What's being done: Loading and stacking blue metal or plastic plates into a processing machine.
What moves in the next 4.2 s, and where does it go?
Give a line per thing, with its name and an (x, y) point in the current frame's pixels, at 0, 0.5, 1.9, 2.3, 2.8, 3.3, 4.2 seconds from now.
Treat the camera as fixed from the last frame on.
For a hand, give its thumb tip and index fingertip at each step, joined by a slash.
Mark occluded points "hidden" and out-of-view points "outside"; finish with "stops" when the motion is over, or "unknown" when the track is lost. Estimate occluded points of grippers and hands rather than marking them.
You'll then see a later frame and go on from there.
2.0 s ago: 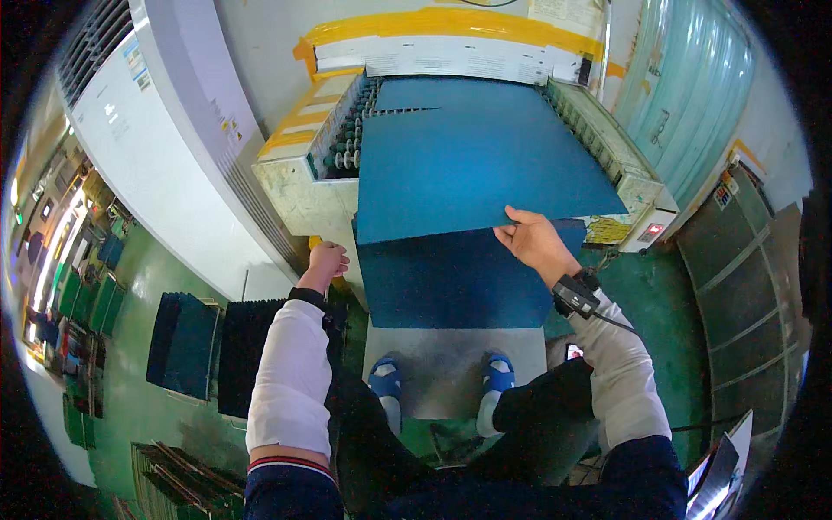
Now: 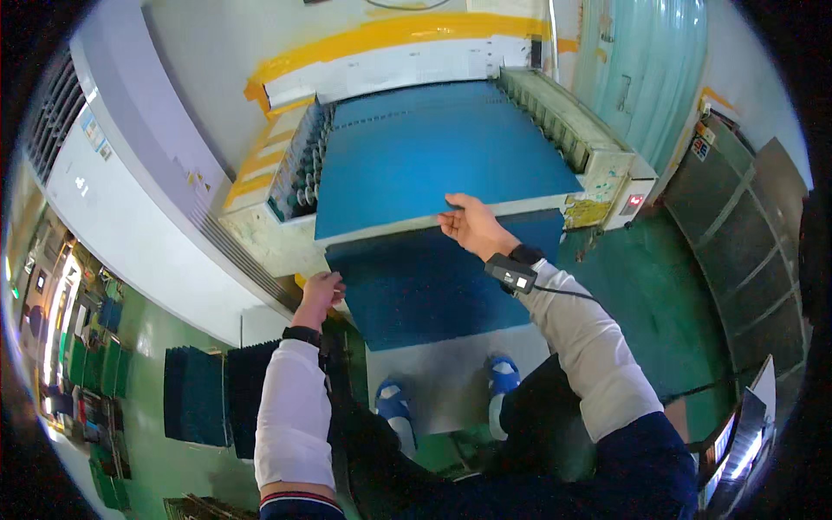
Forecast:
blue rectangular plate: (439, 159) (439, 136) stops
left hand: (338, 271)/(340, 274) (338, 264)/(328, 258) (333, 251)/(329, 262) (344, 259)/(346, 266) (347, 267)/(348, 265) (346, 264)/(348, 264) (346, 289)/(350, 262)
right hand: (451, 192)/(449, 199) (440, 199)/(431, 213) (453, 245)/(462, 235) (461, 273)/(466, 261) (464, 275)/(466, 261) (463, 272)/(471, 266) (469, 268)/(470, 261)

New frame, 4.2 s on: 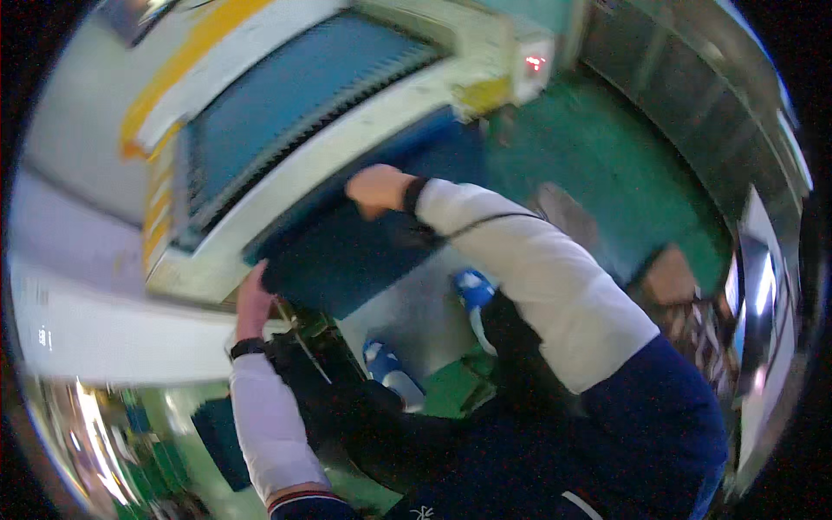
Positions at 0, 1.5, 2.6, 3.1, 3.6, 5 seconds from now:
blue rectangular plate: (370, 247) (451, 237) (396, 281) (394, 273) (385, 264) (430, 232)
right hand: (378, 210)/(377, 203) (353, 245)/(353, 245) (388, 249)/(388, 230) (388, 249)/(387, 232) (381, 240)/(381, 233) (371, 245)/(372, 244)

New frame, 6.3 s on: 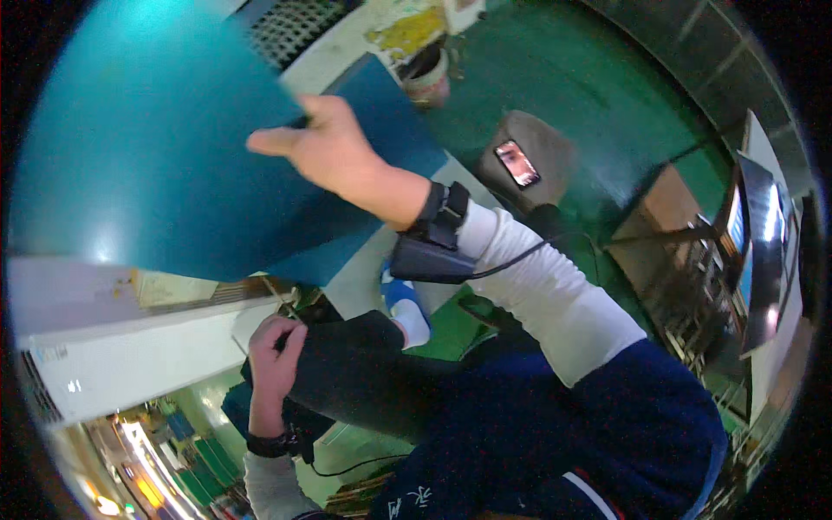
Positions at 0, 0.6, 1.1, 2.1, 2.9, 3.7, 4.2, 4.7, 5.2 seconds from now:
blue rectangular plate: (169, 149) (228, 151) (228, 125) (219, 118) (219, 104) stops
right hand: (251, 153)/(257, 135) (279, 182)/(290, 180) (256, 161)/(269, 166) (242, 144)/(247, 152) (235, 150)/(245, 157) (294, 184)/(273, 163) (289, 182)/(274, 165) (296, 190)/(282, 171) (393, 220)/(390, 211)

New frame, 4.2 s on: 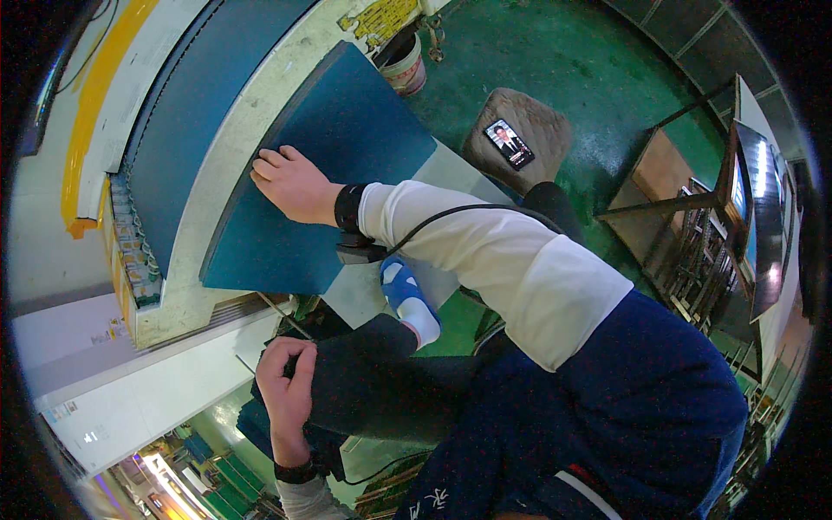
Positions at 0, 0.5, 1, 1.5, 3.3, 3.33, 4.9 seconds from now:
blue rectangular plate: (318, 175) (318, 175) (318, 175) (317, 181) (334, 204) stops
right hand: (274, 191)/(256, 174) (283, 199)/(266, 180) (389, 215)/(385, 206) (291, 182)/(262, 166) (300, 214)/(298, 213) stops

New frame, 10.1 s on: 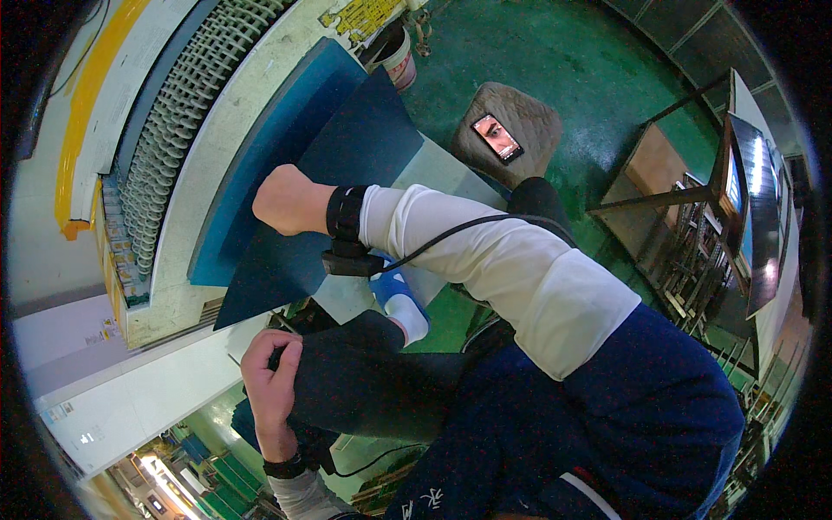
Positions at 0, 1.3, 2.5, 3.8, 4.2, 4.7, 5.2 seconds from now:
blue rectangular plate: (318, 200) (320, 201) (320, 202) (320, 202) (320, 202) (334, 213) (266, 237)
right hand: (283, 214)/(283, 211) (283, 216)/(283, 212) (287, 216)/(285, 213) (286, 216)/(285, 213) (285, 218)/(284, 213) (298, 226)/(297, 224) (276, 207)/(272, 182)

